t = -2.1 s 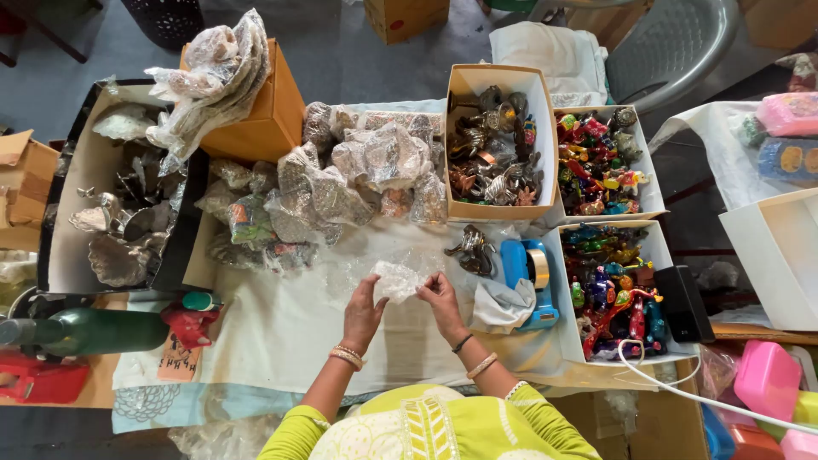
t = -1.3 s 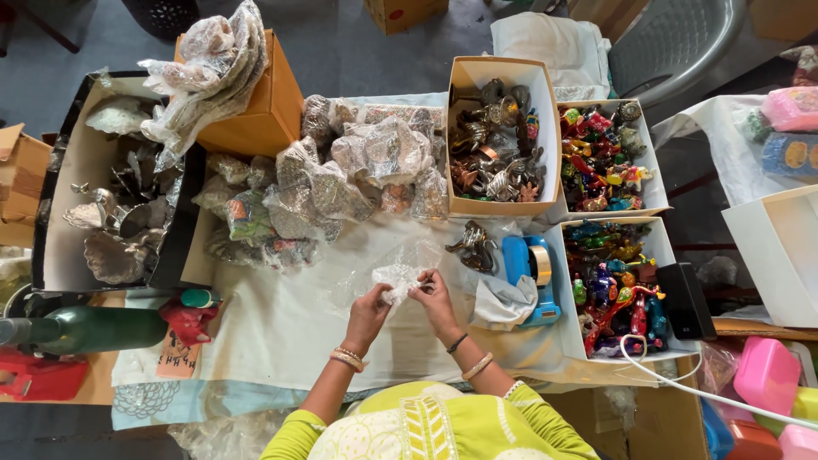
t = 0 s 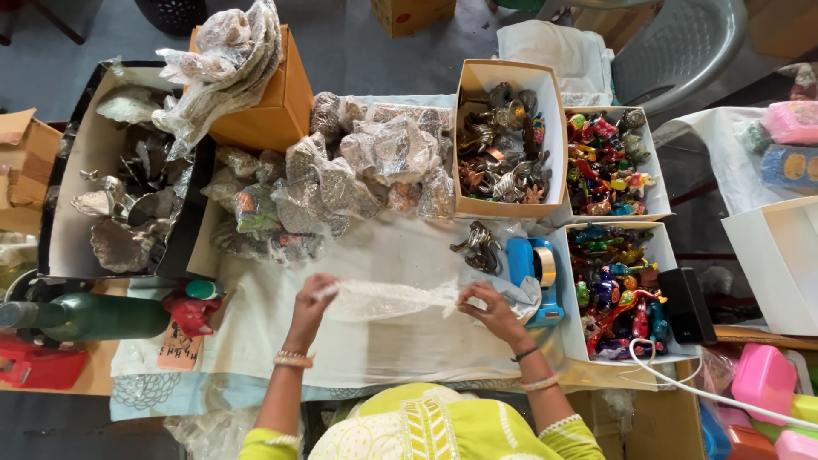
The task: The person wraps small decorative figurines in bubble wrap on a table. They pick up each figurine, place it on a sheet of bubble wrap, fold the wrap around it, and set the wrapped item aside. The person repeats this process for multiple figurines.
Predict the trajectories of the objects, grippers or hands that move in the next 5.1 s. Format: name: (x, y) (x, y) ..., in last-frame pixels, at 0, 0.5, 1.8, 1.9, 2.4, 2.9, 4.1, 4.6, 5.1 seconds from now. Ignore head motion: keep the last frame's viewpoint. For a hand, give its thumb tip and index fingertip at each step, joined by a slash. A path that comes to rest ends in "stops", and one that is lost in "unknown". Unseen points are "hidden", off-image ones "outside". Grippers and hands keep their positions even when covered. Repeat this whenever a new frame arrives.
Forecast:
clear bubble wrap sheet: (387, 302) (414, 314) (398, 289) stops
left hand: (337, 293)/(338, 285) (370, 333)/(368, 317) (422, 346)/(417, 315) (421, 362)/(426, 329) (405, 367)/(419, 345) (391, 312)/(378, 276) (345, 273)/(349, 258) (361, 287)/(368, 267) (254, 248)/(255, 237)
right hand: (459, 310)/(462, 303) (462, 325)/(467, 298) (454, 320)/(466, 296) (455, 321)/(466, 299) (486, 320)/(484, 309) (412, 303)/(423, 270) (425, 300)/(428, 274) (422, 289)/(427, 267) (426, 298)/(426, 274)

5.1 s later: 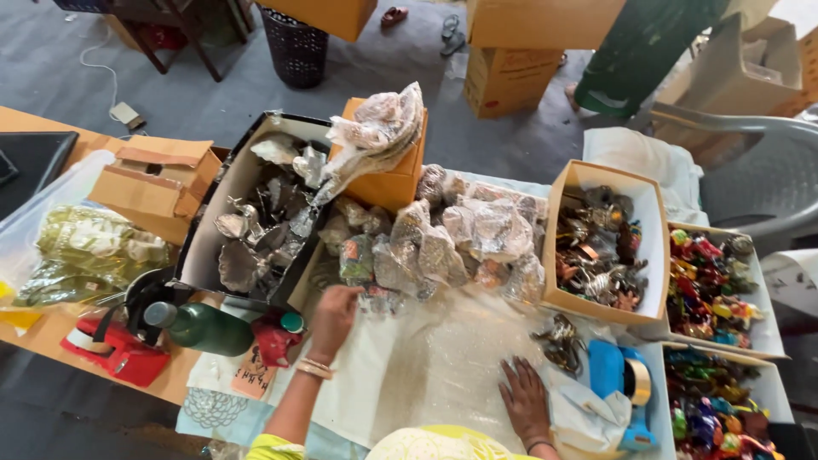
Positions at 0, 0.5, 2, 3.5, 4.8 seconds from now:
silver leaf-shaped metal figurine: (235, 224) (241, 221) (479, 360) (476, 361) (472, 355)
white wiping cloth: (589, 415) (589, 415) (569, 406) (577, 425) (577, 425)
left hand: (355, 300)/(359, 290) (267, 220)/(238, 203) (474, 372)/(475, 329) (464, 387)/(458, 354) (459, 386)/(458, 359)
right hand: (500, 385)/(504, 361) (503, 386)/(505, 365) (574, 424)/(572, 403) (490, 381)/(499, 366) (484, 359)/(497, 352)

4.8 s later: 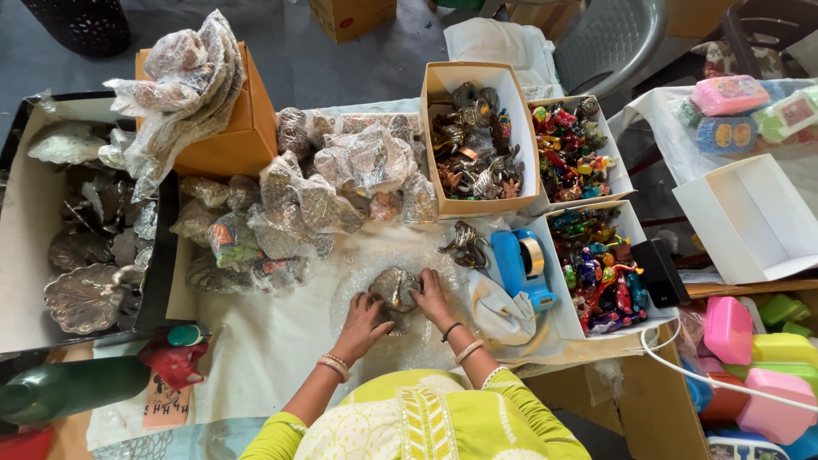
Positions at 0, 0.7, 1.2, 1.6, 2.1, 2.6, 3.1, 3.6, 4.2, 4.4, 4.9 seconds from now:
silver leaf-shaped metal figurine: (396, 291) (387, 281) (400, 279) (399, 288) (408, 303) (408, 298) (404, 298) (402, 302) (398, 299) (397, 298) (397, 291)
white wiping cloth: (501, 310) (499, 304) (395, 320) (471, 298) (509, 296) stops
left hand: (393, 324)/(384, 300) (385, 296)/(389, 283) (392, 288)/(402, 278) (392, 295)/(401, 288) (397, 298)/(406, 297) (398, 308)/(403, 299) (402, 317)/(399, 288) (400, 325)/(401, 299) (397, 323)/(383, 296) (394, 321)/(375, 284) (379, 322)/(397, 308)
right hand: (410, 289)/(420, 279) (510, 312)/(505, 298) (404, 326)/(402, 313) (469, 297)/(476, 287) (444, 309)/(444, 296) (420, 309)/(428, 280) (412, 311)/(414, 282) (426, 274)/(442, 254) (416, 310)/(405, 297) (415, 325)/(400, 314) (415, 327)/(406, 312)

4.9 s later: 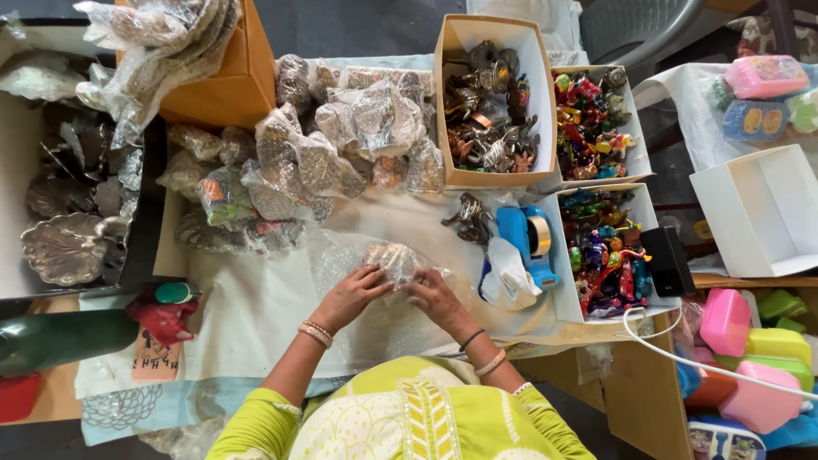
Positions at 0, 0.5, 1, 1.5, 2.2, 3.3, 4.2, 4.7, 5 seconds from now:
clear bubble wrap sheet: (383, 284) (384, 286) (388, 274) (383, 280) (380, 287) (383, 287) (361, 285) stops
silver leaf-shaped metal figurine: (394, 266) (391, 267) (392, 277) (392, 278) (387, 288) (400, 285) (388, 280) stops
left hand: (373, 296)/(393, 284) (371, 286)/(386, 273) (381, 305)/(386, 275) (377, 300)/(378, 290) (378, 290)/(376, 287) (392, 293)/(387, 286) stops
right hand: (410, 304)/(402, 288) (400, 358)/(389, 339) (415, 282)/(408, 273) (426, 274)/(423, 261) (394, 285)/(404, 275) (441, 293)/(440, 289) (408, 294)/(409, 277) (410, 301)/(407, 287) (414, 305)/(409, 289)

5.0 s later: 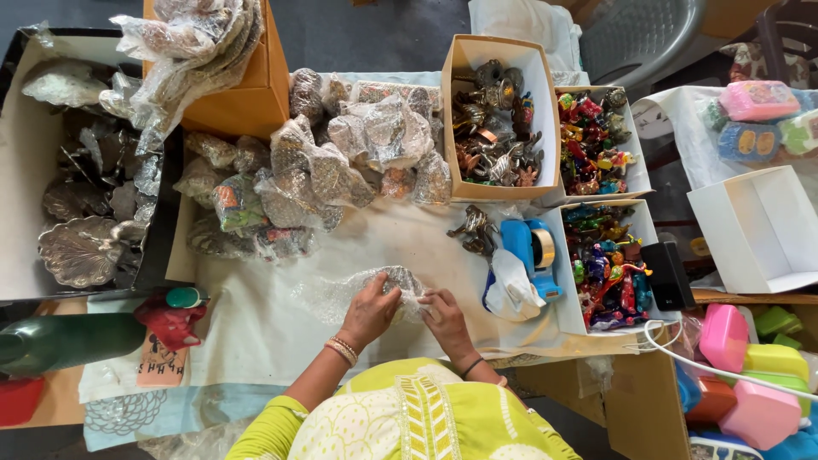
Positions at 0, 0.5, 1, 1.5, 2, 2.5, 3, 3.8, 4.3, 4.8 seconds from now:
clear bubble wrap sheet: (376, 293) (375, 294) (377, 296) (373, 294) (378, 288) (379, 290) (379, 288) (393, 251) (387, 254) (373, 258)
silver leaf-shaped metal figurine: (399, 289) (399, 291) (402, 292) (397, 291) (404, 286) (404, 288) (405, 287) (418, 251) (410, 253) (394, 257)
left hand: (397, 302)/(394, 296) (397, 306)/(396, 296) (399, 308)/(397, 298) (398, 307)/(400, 289) (399, 297)/(397, 290) (400, 299)/(398, 289) (400, 299)/(399, 288) (415, 259)/(410, 249) (400, 267)/(408, 247) (356, 297)/(350, 290)
right hand: (423, 313)/(419, 297) (419, 320)/(417, 308) (434, 311)/(427, 308) (413, 300)/(420, 292) (422, 328)/(420, 322) (421, 327)/(414, 313) (414, 310)/(425, 278) (428, 274)/(439, 247) (411, 260)/(410, 243) (402, 262)/(397, 232)

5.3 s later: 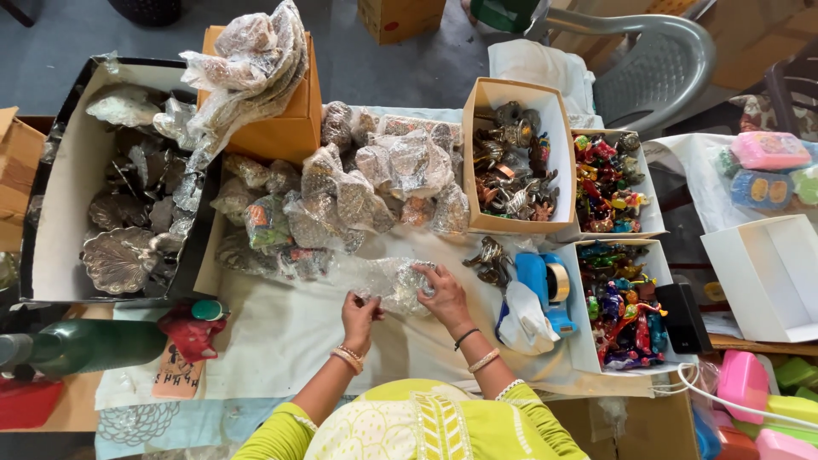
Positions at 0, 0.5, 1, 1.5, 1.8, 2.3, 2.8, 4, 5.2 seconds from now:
clear bubble wrap sheet: (391, 284) (396, 282) (401, 276) (413, 280) (416, 280) (418, 276) (414, 286) (420, 284) (422, 290)
left hand: (378, 297)/(370, 295) (392, 285)/(376, 277) (393, 278)/(371, 251) (400, 282)/(400, 273) (412, 299)/(419, 278) (413, 291)/(422, 280) (393, 332)/(389, 311) (405, 296)/(410, 284) (412, 293)/(416, 285)
right hand: (420, 290)/(413, 266) (420, 289)/(414, 266) (420, 289)/(415, 266) (418, 287)/(413, 265) (419, 288)/(415, 267) (417, 296)/(421, 280) (418, 284)/(429, 282) (422, 295)/(421, 274) (422, 293)/(428, 277)

